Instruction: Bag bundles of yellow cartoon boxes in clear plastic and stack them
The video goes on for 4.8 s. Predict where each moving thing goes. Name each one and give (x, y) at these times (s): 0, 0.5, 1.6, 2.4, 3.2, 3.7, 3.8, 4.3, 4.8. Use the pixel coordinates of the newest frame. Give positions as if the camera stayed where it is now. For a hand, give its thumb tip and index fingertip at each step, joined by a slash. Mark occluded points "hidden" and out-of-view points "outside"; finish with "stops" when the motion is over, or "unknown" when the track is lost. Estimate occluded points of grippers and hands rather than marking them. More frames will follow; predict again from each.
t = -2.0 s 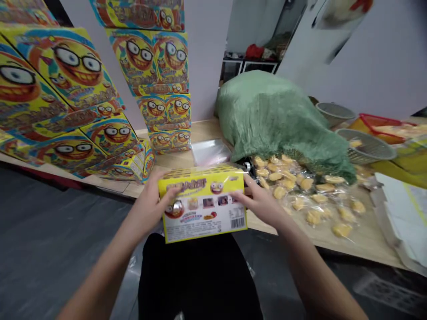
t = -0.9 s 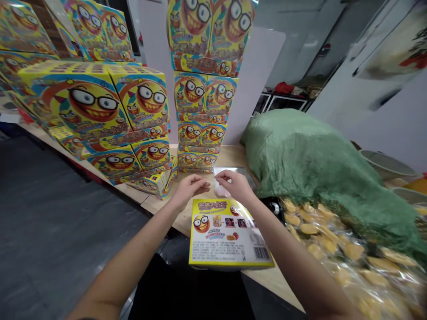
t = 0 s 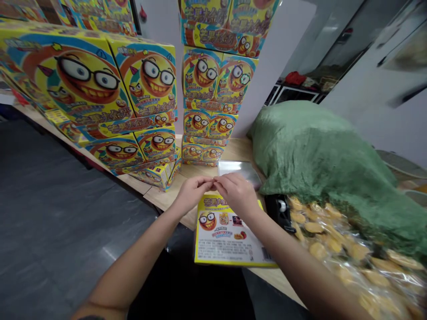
left hand: (214, 184)/(219, 184) (215, 186)/(220, 186) (217, 186)/(219, 187) (218, 187)/(220, 186) (218, 187)/(218, 186) (218, 190)/(223, 190) stops
right hand: (217, 182)/(215, 183) (223, 181)/(221, 187) (235, 175)/(231, 177) (225, 182)/(223, 184) (252, 166)/(250, 167) (221, 188)/(220, 192) (223, 187)/(221, 191) (228, 186)/(224, 186) (227, 187)/(225, 191)

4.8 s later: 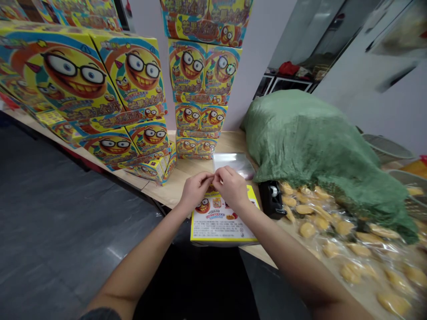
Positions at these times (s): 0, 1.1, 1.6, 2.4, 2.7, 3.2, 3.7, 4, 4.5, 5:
bundle of yellow cartoon boxes in clear plastic: (223, 217) (223, 217) (223, 217) (223, 217) (223, 217) (232, 218) (229, 199) (229, 188) (224, 194) (222, 193)
thin clear peel-off strip: hidden (221, 177) (232, 173) (249, 166) hidden hidden hidden hidden hidden hidden
left hand: (212, 178)/(218, 178) (213, 178)/(217, 177) (212, 177)/(217, 176) (208, 172)/(206, 173) (202, 172)/(201, 173) (202, 169)/(201, 170) (199, 197)/(200, 195) (215, 215)/(220, 208) (197, 187)/(185, 159) (166, 198)/(155, 187)
right hand: (219, 175)/(217, 179) (227, 169)/(225, 170) (217, 175)/(216, 179) (267, 152)/(269, 156) unknown

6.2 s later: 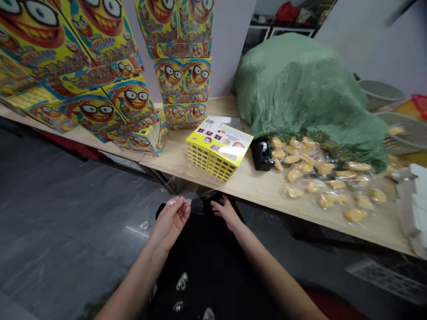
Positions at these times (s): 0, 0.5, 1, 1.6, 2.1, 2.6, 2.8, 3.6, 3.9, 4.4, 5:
bundle of yellow cartoon boxes in clear plastic: (219, 148) (217, 148) (217, 146) (219, 149) (223, 149) (226, 150) (227, 149) (229, 146) stops
left hand: (182, 200)/(180, 199) (184, 199)/(182, 197) (185, 173)/(178, 161) (199, 172)/(184, 163) (199, 169)/(201, 168) (199, 151)/(201, 151) (201, 149)/(202, 150) (205, 141)/(204, 145) (204, 140)/(204, 144) (205, 139)/(202, 141) (206, 136)/(204, 139)
right hand: (213, 199)/(217, 194) (207, 200)/(208, 188) (225, 174)/(221, 172) (241, 159)/(237, 160) (253, 159)/(248, 159) (259, 151)/(254, 155) (262, 149)/(255, 150) (263, 139)/(262, 142) (257, 140)/(257, 139) (261, 136)/(260, 142) (262, 135)/(259, 140)

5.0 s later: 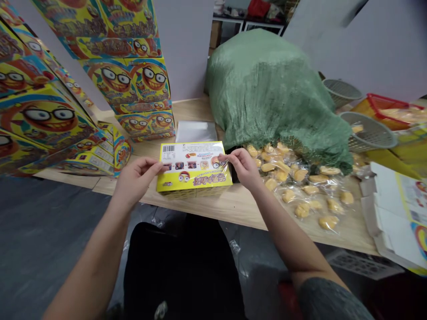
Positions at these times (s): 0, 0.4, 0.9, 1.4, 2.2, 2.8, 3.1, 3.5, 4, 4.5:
bundle of yellow cartoon boxes in clear plastic: (194, 169) (194, 168) (193, 166) (194, 165) (192, 162) (190, 164) (192, 169) (193, 165) (188, 189) (188, 184)
left hand: (163, 164)/(162, 166) (162, 162)/(163, 165) (162, 162)/(163, 164) (162, 162)/(164, 165) (156, 162)/(152, 157) (160, 178)/(152, 160) (168, 192)/(154, 171) (168, 189)/(160, 173) (154, 176)/(157, 179) (164, 216)/(157, 190)
right hand: (230, 156)/(228, 160) (229, 157)/(228, 159) (226, 155)/(227, 159) (225, 154)/(226, 159) (230, 151)/(230, 151) (218, 168)/(222, 151) (215, 174)/(220, 157) (218, 176)/(216, 167) (211, 160)/(214, 151) (216, 204)/(221, 181)

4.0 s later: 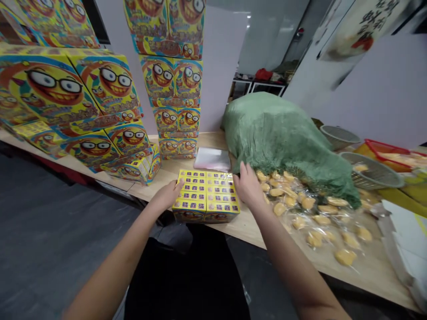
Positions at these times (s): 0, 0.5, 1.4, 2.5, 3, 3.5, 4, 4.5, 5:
bundle of yellow cartoon boxes in clear plastic: (207, 195) (206, 192) (203, 184) (205, 187) (206, 189) (201, 194) (204, 182) (200, 181) (196, 180)
left hand: (184, 179)/(182, 184) (187, 213)/(181, 194) (182, 187)/(182, 184) (209, 244)/(213, 219) (210, 164)/(208, 166) (198, 163)/(192, 172) (189, 164)/(182, 171) (187, 162)/(187, 167) (189, 163)/(190, 159)
right hand: (228, 173)/(230, 167) (230, 210)/(234, 194) (233, 189)/(224, 188) (232, 186)/(233, 179) (219, 211)/(226, 194) (229, 205)/(238, 197) (224, 175)/(225, 168) (207, 162)/(200, 160) (196, 166)/(193, 166)

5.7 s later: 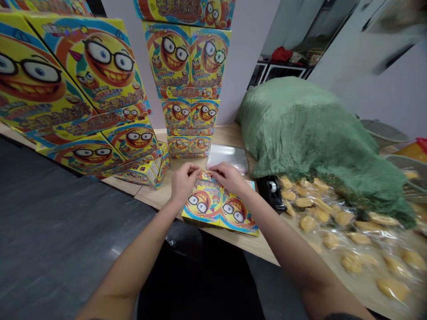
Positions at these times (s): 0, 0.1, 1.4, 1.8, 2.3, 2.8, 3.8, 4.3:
left hand: (200, 170)/(199, 170) (200, 170)/(199, 170) (202, 172)/(204, 169) (199, 171)/(200, 164) stops
right hand: (213, 172)/(209, 170) (214, 172)/(209, 168) (210, 171)/(208, 174) (214, 177)/(212, 177) (228, 176)/(228, 175) (223, 176)/(221, 177) (243, 176)/(236, 171) (249, 174)/(249, 177)

